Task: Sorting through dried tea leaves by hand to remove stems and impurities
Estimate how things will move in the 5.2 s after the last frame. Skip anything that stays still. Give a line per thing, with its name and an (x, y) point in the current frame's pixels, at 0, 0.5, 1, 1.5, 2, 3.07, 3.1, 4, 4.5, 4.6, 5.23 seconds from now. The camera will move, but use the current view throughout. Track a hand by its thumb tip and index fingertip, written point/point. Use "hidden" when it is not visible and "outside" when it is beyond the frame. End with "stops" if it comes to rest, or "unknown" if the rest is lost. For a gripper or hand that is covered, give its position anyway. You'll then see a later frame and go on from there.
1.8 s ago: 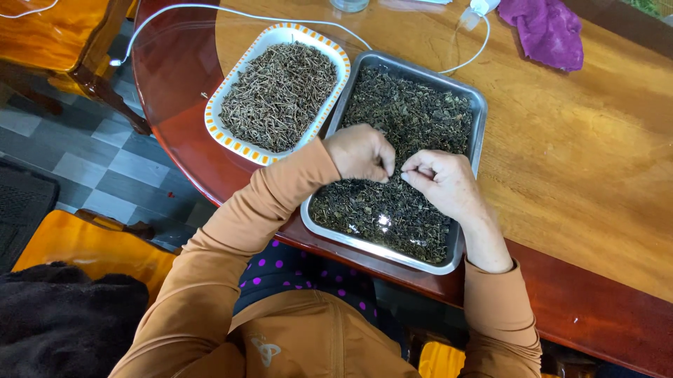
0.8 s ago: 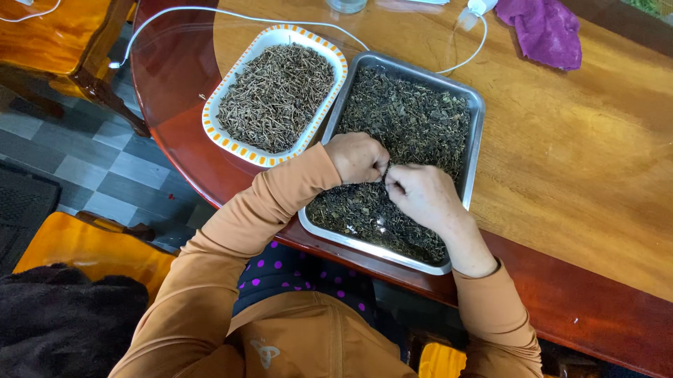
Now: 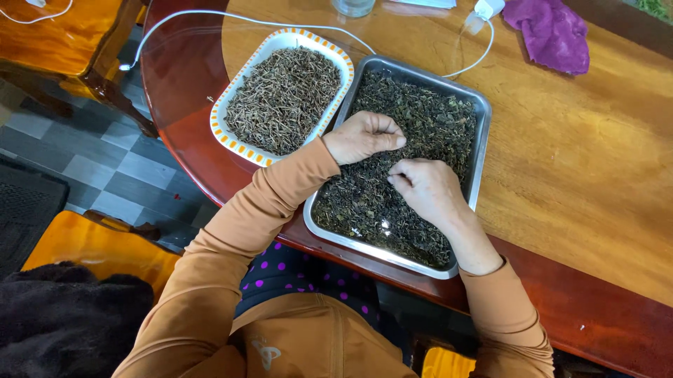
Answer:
left hand: (404, 140)/(407, 140) (397, 148)/(401, 144) (372, 229)/(390, 213) (366, 192)/(380, 163) (385, 147)/(388, 135) (411, 170)/(409, 175) (410, 166)/(409, 171) (406, 116)/(405, 125) (407, 138)/(403, 142) (401, 152)/(401, 148) (399, 153)/(401, 149)
right hand: (395, 177)/(390, 173) (404, 165)/(398, 162) (435, 208)/(444, 187) (416, 215)/(433, 201) (421, 146)/(419, 139) (430, 179)/(426, 176) (427, 182)/(423, 179) (422, 180)/(417, 180) (440, 163)/(443, 155) (439, 163)/(441, 153) (411, 179)/(403, 176)

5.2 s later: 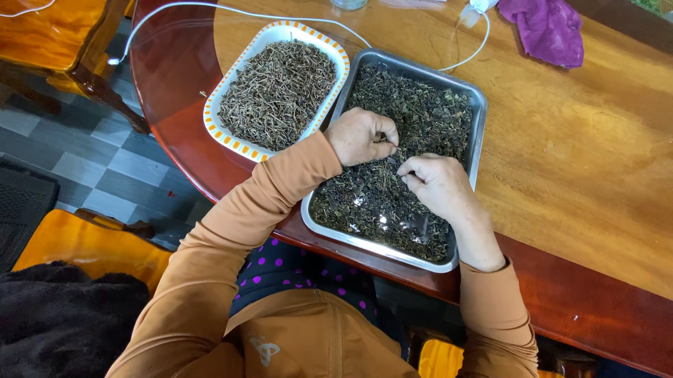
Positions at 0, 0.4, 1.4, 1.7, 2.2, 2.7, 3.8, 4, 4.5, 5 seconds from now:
left hand: (396, 148)/(398, 144) (399, 138)/(403, 133) (388, 152)/(392, 144) (386, 154)/(385, 152) (398, 120)/(400, 126) (393, 121)/(389, 127) (397, 155)/(391, 156) (389, 122)/(385, 126) (379, 137)/(384, 135) (390, 140)/(391, 137)
right hand: (408, 175)/(400, 172) (407, 176)/(403, 179) (413, 169)/(410, 168) (448, 146)/(446, 141) (428, 160)/(424, 155) (428, 165)/(425, 163) (406, 164)/(403, 162) (422, 147)/(418, 149) (403, 167)/(396, 161) (417, 153)/(417, 148)

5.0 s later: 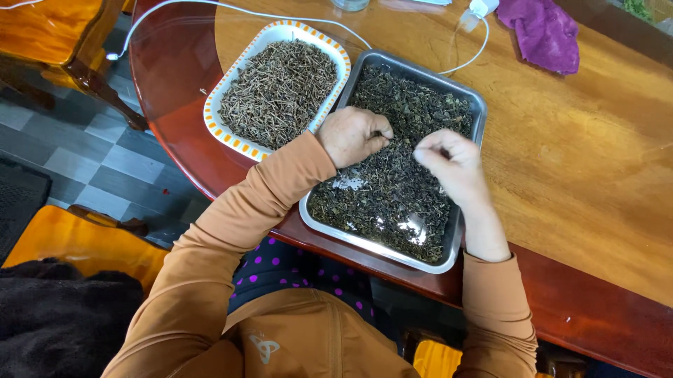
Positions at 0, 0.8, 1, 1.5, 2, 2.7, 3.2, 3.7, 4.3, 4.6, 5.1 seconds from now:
left hand: (390, 140)/(391, 138) (400, 166)/(399, 164) (405, 166)/(399, 162) (411, 112)/(414, 120) (397, 170)/(405, 166) (392, 171)/(397, 169) (416, 150)/(419, 151) (405, 123)/(412, 127) (406, 123)/(411, 118) (400, 125)/(405, 119) (382, 139)/(381, 136)
right hand: (417, 154)/(417, 149) (450, 149)/(444, 139) (434, 170)/(431, 165) (422, 185)/(420, 185) (440, 158)/(441, 154) (449, 151)/(450, 141) (431, 156)/(428, 153) (420, 168)/(413, 163) (414, 155)/(412, 149) (425, 151)/(428, 148) (424, 152)/(425, 152)

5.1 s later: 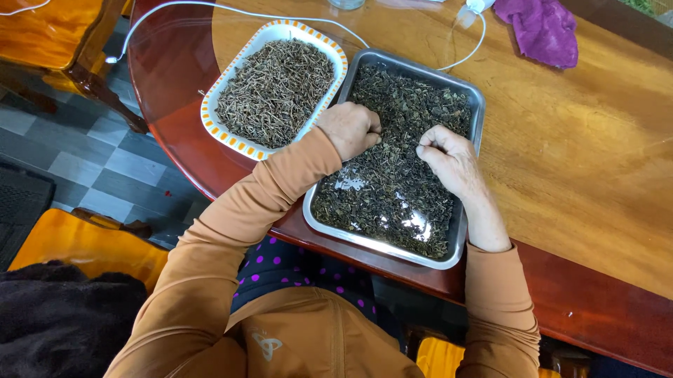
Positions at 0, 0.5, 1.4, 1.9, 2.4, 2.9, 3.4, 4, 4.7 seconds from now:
left hand: (379, 136)/(377, 134) (379, 136)/(378, 139) (381, 143)/(378, 143) (389, 125)/(385, 126) (388, 117)/(383, 120) (387, 98)/(391, 101) (389, 131)/(389, 129) (401, 118)/(401, 121) (400, 121)/(403, 116)
right hand: (421, 149)/(422, 149) (440, 140)/(438, 137) (423, 140)/(423, 146) (402, 166)/(403, 147) (411, 149)/(407, 147) (417, 159)/(412, 155) (414, 159)/(413, 156) (438, 139)/(433, 142) (411, 165)/(405, 138)

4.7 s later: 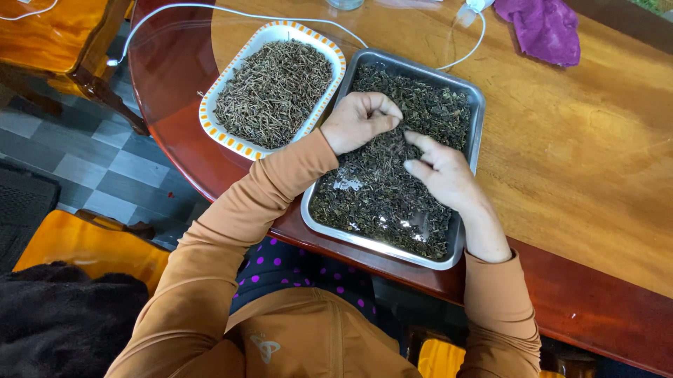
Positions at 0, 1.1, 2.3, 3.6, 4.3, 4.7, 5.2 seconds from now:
left hand: (398, 120)/(401, 116) (370, 166)/(374, 165) (384, 150)/(380, 156) (393, 150)/(393, 144) (389, 160)/(389, 159) (393, 127)/(396, 131) (394, 117)/(391, 123)
right hand: (409, 165)/(403, 138) (407, 157)/(398, 153) (422, 155)/(418, 149) (405, 157)/(407, 155) (385, 204)/(375, 198) (417, 161)/(412, 147) (422, 164)/(417, 158)

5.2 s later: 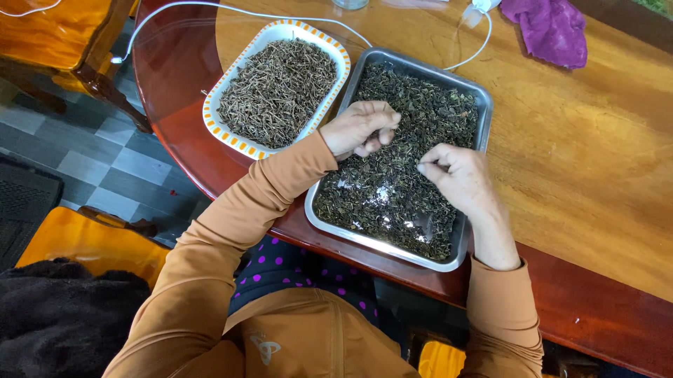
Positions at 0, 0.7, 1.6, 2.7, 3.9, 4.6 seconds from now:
left hand: (399, 118)/(395, 123) (392, 148)/(394, 145) (385, 136)/(386, 130) (397, 139)/(393, 139) (392, 145)/(391, 144) (399, 136)/(400, 138)
right hand: (426, 165)/(421, 159) (426, 160)/(418, 153) (409, 178)/(407, 174) (406, 166)/(400, 165) (438, 150)/(437, 143) (423, 151)/(416, 148)

